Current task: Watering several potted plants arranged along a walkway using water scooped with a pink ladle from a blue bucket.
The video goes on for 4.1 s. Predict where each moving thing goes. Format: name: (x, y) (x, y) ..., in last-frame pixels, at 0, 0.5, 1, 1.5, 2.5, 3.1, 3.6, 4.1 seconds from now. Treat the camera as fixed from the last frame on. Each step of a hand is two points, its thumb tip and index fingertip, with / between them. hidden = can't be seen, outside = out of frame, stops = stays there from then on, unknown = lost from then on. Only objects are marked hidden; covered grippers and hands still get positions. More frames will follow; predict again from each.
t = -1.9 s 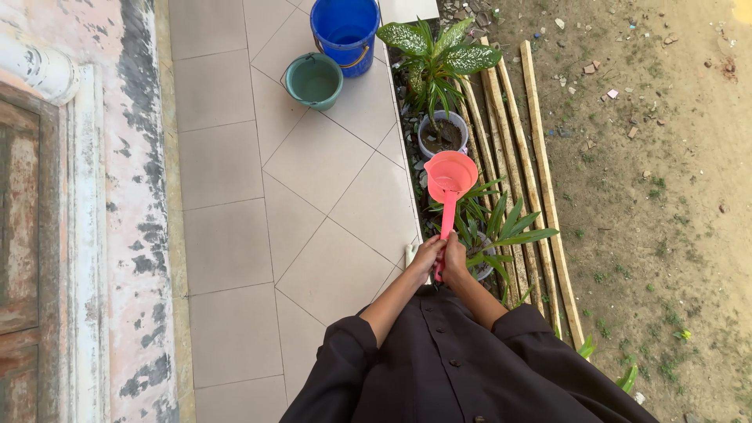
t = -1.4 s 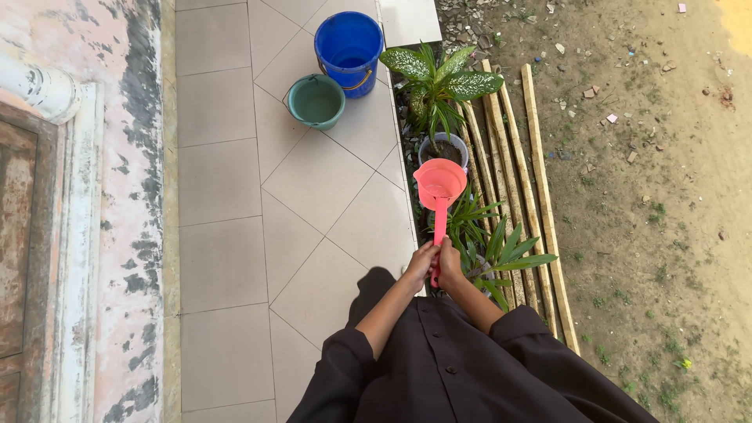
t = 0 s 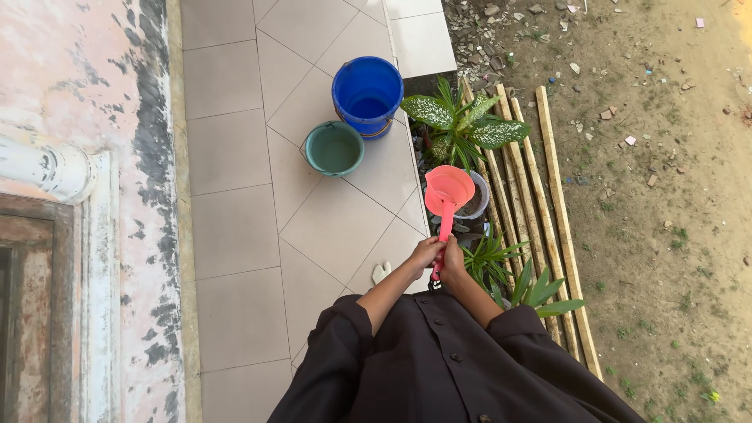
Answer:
pink plastic ladle: (449, 200) (434, 194) (427, 175) (409, 174) (363, 126) (327, 122) (324, 117) (327, 114)
left hand: (444, 242)/(446, 246) (431, 241)/(434, 246) (422, 224)/(427, 225) (411, 227)/(418, 227) (375, 153)/(380, 152) (339, 139)/(343, 140) stops
right hand: (451, 234)/(441, 242) (436, 233)/(429, 244) (425, 219)/(420, 229) (414, 216)/(408, 227) (378, 151)/(373, 160) (341, 138)/(340, 146) (333, 130)/(333, 139) (336, 130)/(335, 141)

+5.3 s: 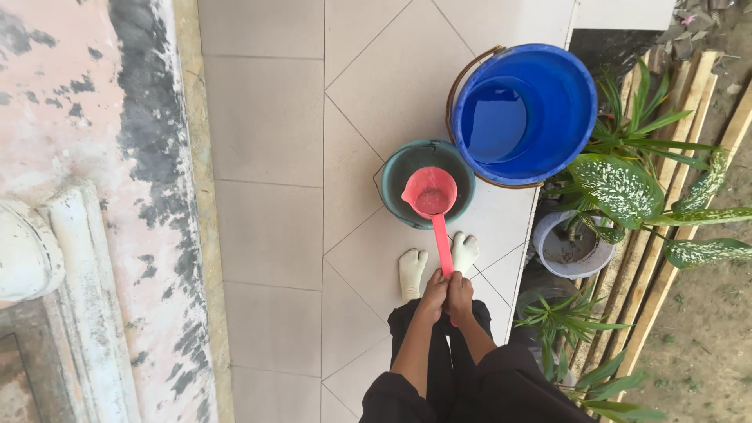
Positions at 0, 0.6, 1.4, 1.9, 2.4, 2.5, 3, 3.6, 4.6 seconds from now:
pink plastic ladle: (435, 207) (507, 251) (631, 392) outside outside outside outside (695, 390) (740, 382)
left hand: (449, 275)/(453, 270) (499, 341)/(501, 329) outside outside outside outside outside (594, 409)/(594, 411) (628, 400)/(628, 404)
right hand: (457, 271)/(446, 287) (509, 338)/(490, 345) outside/(544, 414) outside outside outside outside outside outside/(619, 419)

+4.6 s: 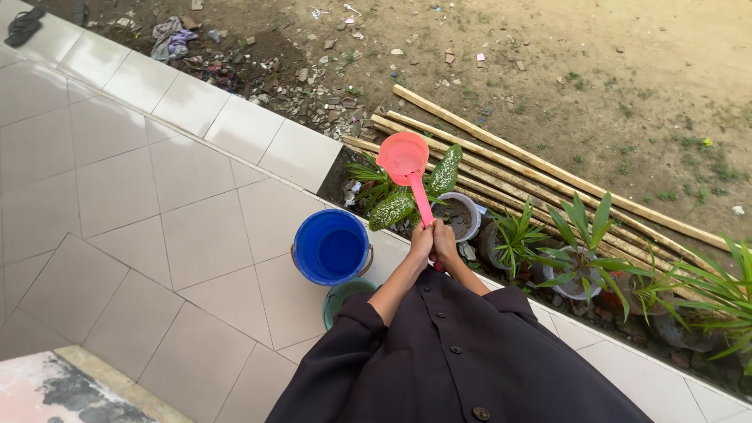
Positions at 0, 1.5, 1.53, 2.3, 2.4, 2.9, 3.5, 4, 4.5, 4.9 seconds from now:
pink plastic ladle: (410, 169) (441, 180) (442, 181) (495, 198) (504, 203) (546, 213) (564, 225) (573, 215) (566, 199) (557, 204)
left hand: (431, 222)/(438, 222) (451, 237)/(458, 240) (452, 237)/(459, 240) (485, 257)/(489, 261) (490, 261)/(496, 265) (533, 275)/(538, 280) (546, 286)/(550, 290) (553, 280)/(558, 283) (547, 260)/(552, 264) (532, 264)/(537, 268)
right hand: (437, 219)/(429, 235) (459, 232)/(445, 248) (459, 233)/(446, 249) (492, 258)/(476, 266) (499, 262)/(484, 270) (544, 276)/(528, 286) (561, 289)/(544, 296) (571, 280)/(551, 285) (563, 263)/(543, 267) (545, 266)/(526, 271)

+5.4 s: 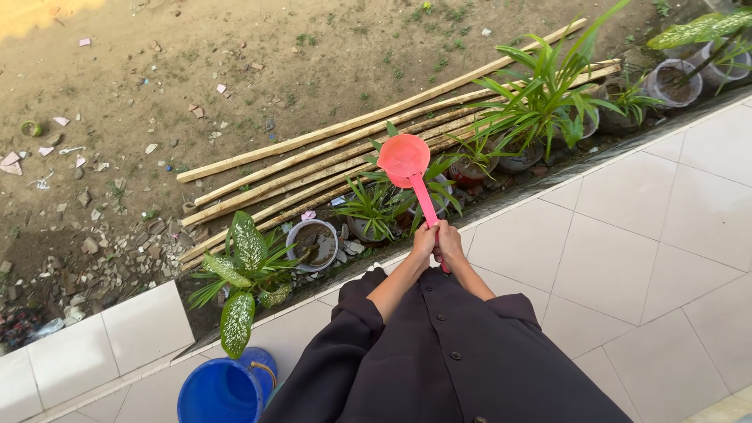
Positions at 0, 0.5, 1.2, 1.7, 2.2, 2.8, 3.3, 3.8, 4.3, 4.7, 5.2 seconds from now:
pink plastic ladle: (411, 170) (435, 166) (434, 136) (438, 143) (438, 152) (433, 165) (442, 171) (438, 183) (436, 191) (446, 191) (455, 196)
left hand: (435, 222)/(441, 221) (454, 221)/(459, 223) (457, 197)/(463, 196) (464, 206)/(469, 204) (460, 215)/(466, 211) (456, 227)/(461, 225) (460, 234)/(466, 233) (455, 247)/(460, 246) (455, 250)/(461, 250) (472, 249)/(477, 248) (488, 249)/(492, 249)
right hand: (442, 220)/(434, 235) (461, 219)/(453, 234) (466, 193)/(459, 209) (472, 202)/(465, 218) (467, 214)/(461, 229) (463, 224)/(458, 241) (468, 232)/(461, 248) (462, 246)/(454, 261) (463, 250)/(456, 265) (481, 248)/(478, 267) (500, 248)/(499, 267)

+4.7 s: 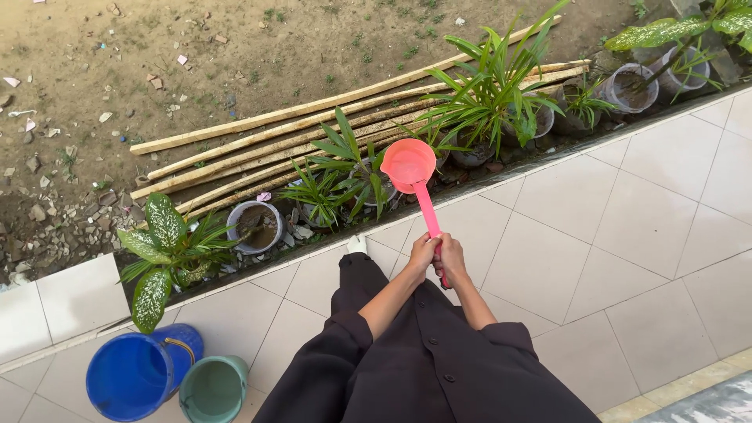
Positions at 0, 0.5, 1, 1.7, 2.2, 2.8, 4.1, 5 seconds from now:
pink plastic ladle: (415, 176) (423, 182) (438, 175) (473, 150) (491, 96) (498, 64) (515, 48) (562, 37)
left hand: (438, 236)/(443, 235) (452, 237)/(457, 237) (464, 232)/(468, 232) (487, 214)/(491, 213) (508, 161)/(512, 160) (514, 132)/(516, 132) (532, 117)/(535, 116) (577, 104)/(578, 105)
right hand: (444, 234)/(440, 252) (462, 235)/(460, 253) (474, 232)/(470, 249) (498, 210)/(489, 224) (522, 156)/(514, 171) (528, 123)/(521, 141) (548, 105)/(541, 124) (590, 98)/(582, 115)

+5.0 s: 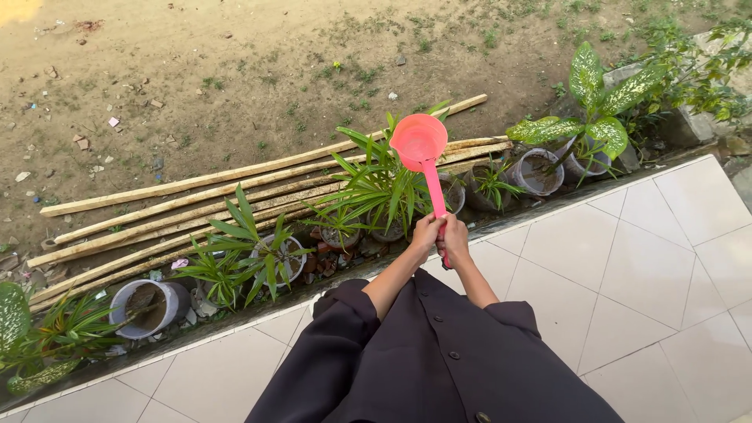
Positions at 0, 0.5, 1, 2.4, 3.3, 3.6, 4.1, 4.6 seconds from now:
pink plastic ladle: (424, 154) (432, 164) (431, 185) (457, 183) (472, 202) (472, 201) (471, 172) (453, 148)
left hand: (443, 216)/(448, 214) (453, 221)/(457, 220) (447, 242)/(451, 242) (467, 245)/(471, 245) (473, 265)/(478, 265) (473, 263)/(478, 263) (486, 233)/(490, 233) (481, 202)/(484, 201)
right hand: (450, 214)/(443, 230) (461, 218)/(455, 236) (455, 239)/(450, 255) (477, 246)/(468, 262) (484, 266)/(473, 279) (483, 263)/(473, 276) (497, 228)/(492, 246) (493, 195)/(492, 213)

